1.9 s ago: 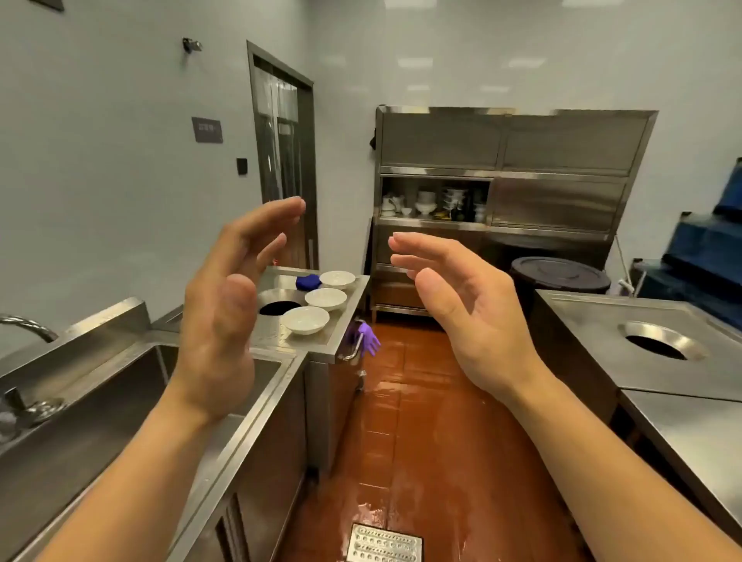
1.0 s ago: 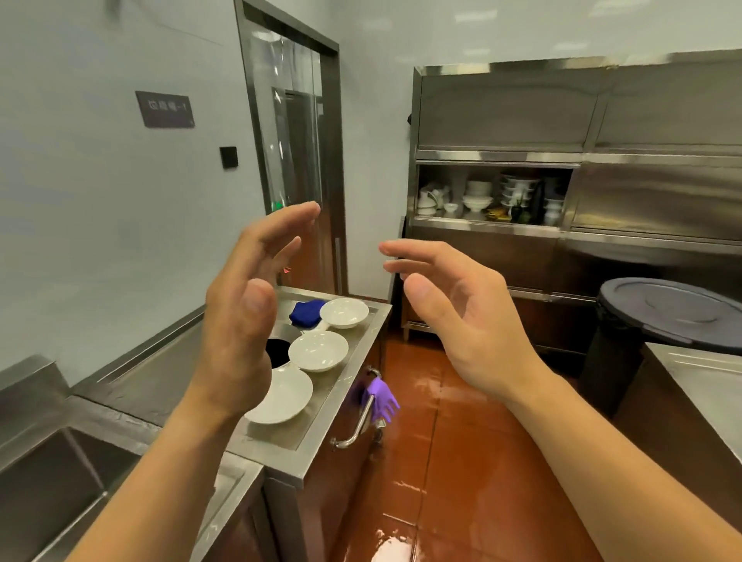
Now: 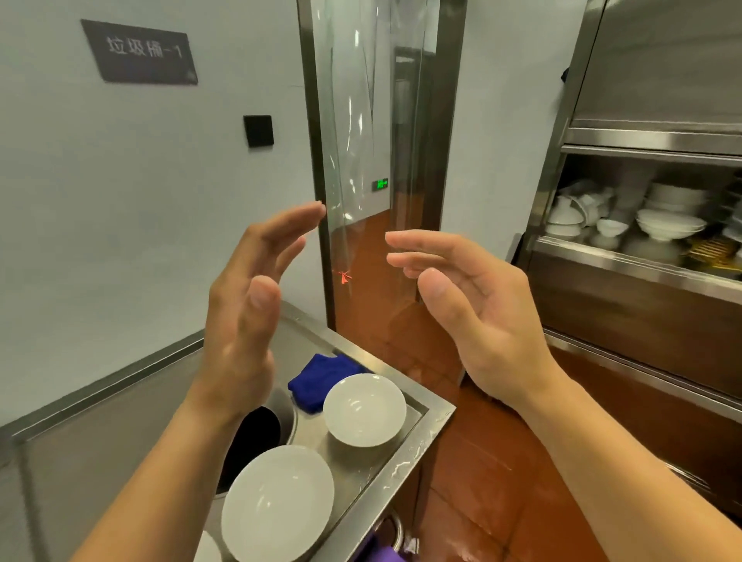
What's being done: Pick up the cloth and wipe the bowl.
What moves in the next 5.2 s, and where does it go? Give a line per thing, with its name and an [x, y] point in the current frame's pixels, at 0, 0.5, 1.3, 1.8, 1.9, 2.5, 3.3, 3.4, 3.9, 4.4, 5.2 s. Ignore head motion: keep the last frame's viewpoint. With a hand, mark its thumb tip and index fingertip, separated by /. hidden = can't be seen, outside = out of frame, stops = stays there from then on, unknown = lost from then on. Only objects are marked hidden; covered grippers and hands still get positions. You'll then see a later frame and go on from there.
blue cloth: [322, 380] [322, 380] [322, 380] [323, 381] [323, 381] [311, 294] [379, 290] [386, 288] [375, 344] [361, 342] [346, 374]
white bowl: [364, 409] [364, 409] [364, 409] [364, 409] [364, 409] [364, 409] [364, 409] [364, 409] [366, 410] [350, 377] [333, 349]
left hand: [265, 256]/[321, 196] [333, 235]/[326, 218] [303, 332]/[297, 333] [311, 390]/[287, 390] [310, 387]/[296, 393] [298, 287]/[294, 285] [349, 291]/[346, 294] [341, 328]/[333, 330] [344, 426]/[328, 436] [331, 398]/[322, 394] [303, 369]/[307, 367]
right hand: [416, 266]/[391, 235] [390, 236]/[366, 227] [323, 314]/[314, 310] [311, 333]/[306, 329] [312, 333]/[307, 330] [327, 325]/[308, 288] [380, 277]/[373, 262] [390, 278]/[384, 263] [377, 337]/[372, 325] [364, 338]/[351, 326] [354, 381]/[338, 378]

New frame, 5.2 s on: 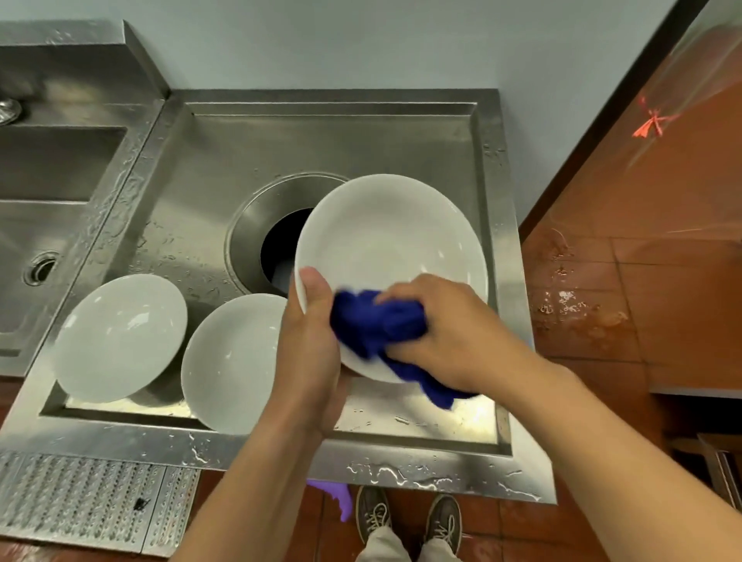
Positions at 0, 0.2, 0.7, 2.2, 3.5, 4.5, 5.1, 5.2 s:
blue cloth: [385, 330] [423, 261] [430, 269] [461, 293] [222, 309] [205, 246] [281, 302] [324, 291]
white bowl: [392, 273] [432, 304] [443, 314] [421, 361] stops
white bowl: [243, 364] [243, 364] [243, 364] [243, 364] [242, 362] [258, 252] [256, 238] [252, 241]
left hand: [307, 267]/[346, 259] [351, 291]/[380, 278] [361, 296]/[389, 286] [317, 264]/[321, 226] [211, 362]/[208, 352] [207, 267]/[239, 249] [205, 247]/[245, 233] [209, 252]/[237, 228]
right hand: [388, 353]/[365, 324] [435, 280]/[426, 242] [434, 274]/[422, 236] [449, 291]/[461, 262] [245, 306]/[232, 277] [236, 254]/[215, 220] [306, 314]/[279, 303] [360, 295]/[320, 280]

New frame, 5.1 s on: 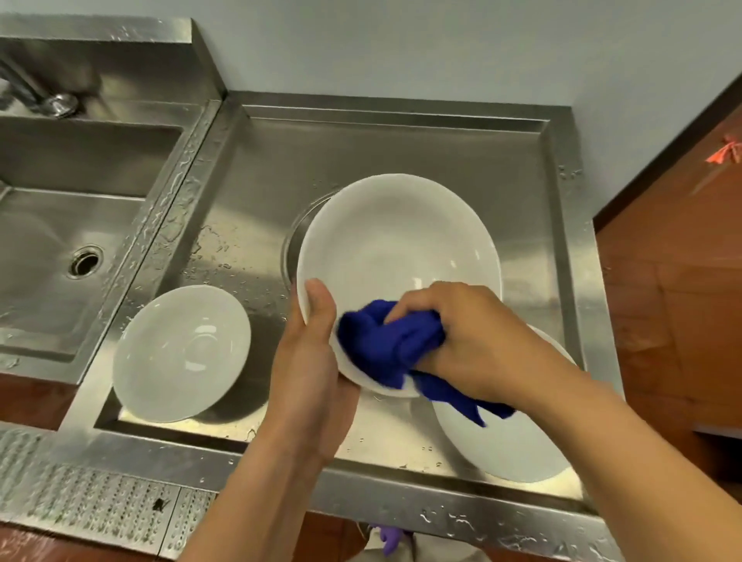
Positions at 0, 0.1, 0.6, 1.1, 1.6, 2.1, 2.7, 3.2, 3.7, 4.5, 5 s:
blue cloth: [394, 345] [434, 333] [436, 264] [443, 264] [679, 262] [667, 341] [620, 365] [591, 371] [554, 339] outside [137, 302]
white bowl: [400, 283] [408, 291] [434, 292] [453, 297] [450, 284] [518, 363] [508, 389] [500, 392] [503, 381] stops
left hand: [318, 281]/[345, 261] [328, 288]/[342, 256] [347, 289]/[368, 258] [365, 283]/[389, 255] [358, 250]/[381, 241] [458, 312]/[486, 302] [463, 342]/[477, 332] [455, 358]/[447, 338] [445, 345]/[429, 318] outside [102, 346]/[97, 334]
right hand: [411, 356]/[388, 345] [468, 337]/[423, 316] [455, 290]/[430, 250] [458, 286]/[440, 243] [675, 259]/[689, 231] [658, 335]/[676, 306] [605, 359]/[621, 335] [578, 365]/[596, 344] [542, 335]/[554, 308] [21, 212]/outside [148, 298]/[115, 274]

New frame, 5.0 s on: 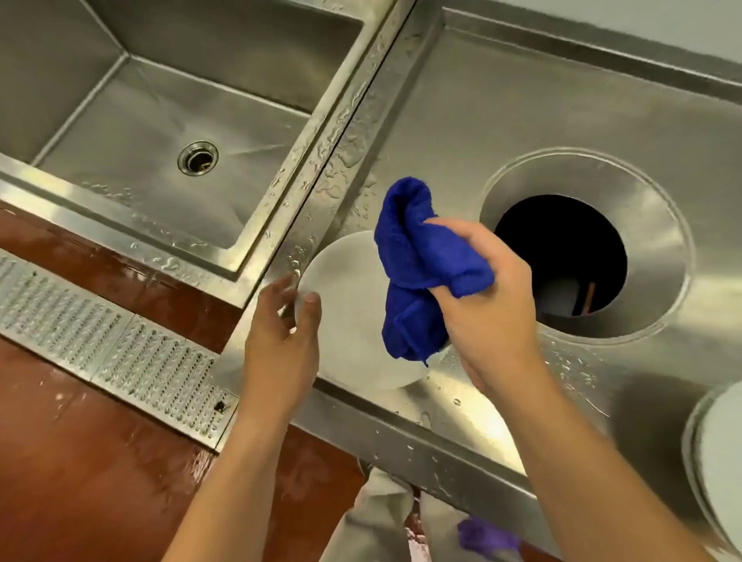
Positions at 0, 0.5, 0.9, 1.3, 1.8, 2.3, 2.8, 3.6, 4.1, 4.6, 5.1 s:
blue cloth: [421, 264] [427, 280] [433, 285] [464, 269] [532, 219] [561, 164] [551, 166] outside outside outside outside
white bowl: [366, 311] [378, 299] [424, 220] [478, 193] [540, 178] [564, 171] [622, 182] outside outside outside outside
left hand: [310, 289]/[294, 271] [337, 304]/[325, 289] [332, 209]/[347, 186] [387, 176]/[390, 153] [463, 146]/[451, 120] [514, 143]/[467, 122] [558, 150]/[525, 141] [640, 250]/[664, 236] outside outside outside
right hand: [421, 259]/[416, 223] [435, 279]/[426, 242] [449, 302]/[424, 267] [479, 286]/[459, 254] [549, 242]/[531, 202] [571, 192]/[562, 149] [553, 183]/[550, 128] outside outside outside outside

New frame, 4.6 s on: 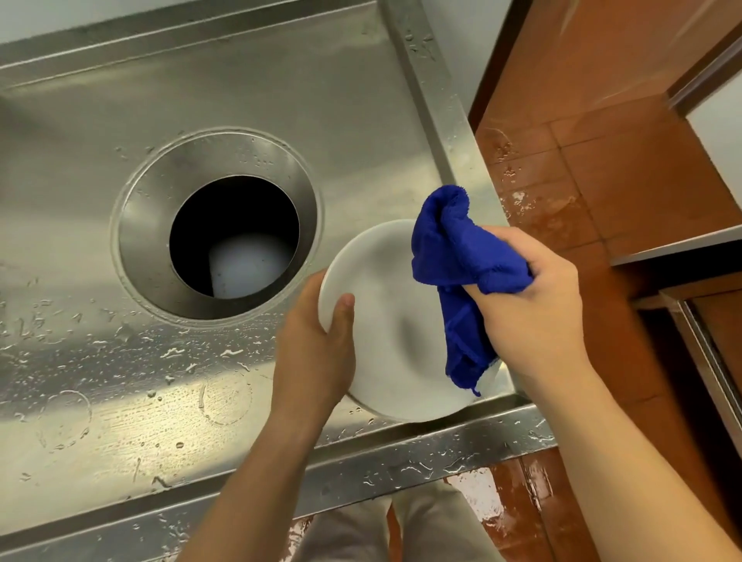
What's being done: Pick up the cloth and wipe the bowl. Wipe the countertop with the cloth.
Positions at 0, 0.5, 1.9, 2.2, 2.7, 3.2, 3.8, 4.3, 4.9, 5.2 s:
blue cloth: [464, 272] [446, 268] [0, 412] [205, 393] [233, 410] [223, 374] [82, 423] [55, 361] [50, 259] [50, 203]
white bowl: [410, 321] [433, 312] stops
left hand: [346, 289]/[345, 268] [349, 293]/[337, 263] outside [168, 386]/[158, 352] [235, 382]/[218, 336] [217, 361]/[190, 323] [74, 411]/[46, 378] [41, 340]/[2, 313] [26, 238]/outside [29, 179]/[0, 160]
right hand: [456, 262]/[455, 239] [432, 259]/[435, 236] [17, 329]/[54, 315] [242, 357]/[258, 352] [249, 374]/[263, 330] [221, 351]/[246, 303] [76, 401]/[105, 346] [64, 331]/[80, 284] [53, 234]/[67, 192] [50, 175]/[67, 139]

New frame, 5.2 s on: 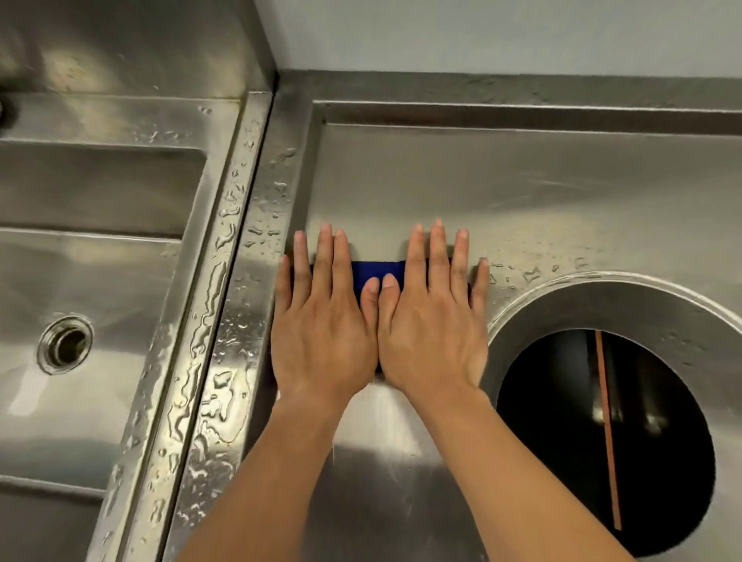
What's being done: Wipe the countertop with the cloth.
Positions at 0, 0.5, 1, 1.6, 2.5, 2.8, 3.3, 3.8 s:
blue cloth: [378, 311] [387, 264] [507, 239] [689, 206] outside outside outside outside
left hand: [372, 276]/[333, 231] [385, 232]/[350, 191] [516, 201]/[470, 161] [718, 169]/[665, 125] outside outside outside outside
right hand: [394, 275]/[427, 228] [407, 230]/[438, 184] [531, 202]/[557, 161] [727, 168]/outside outside outside outside outside

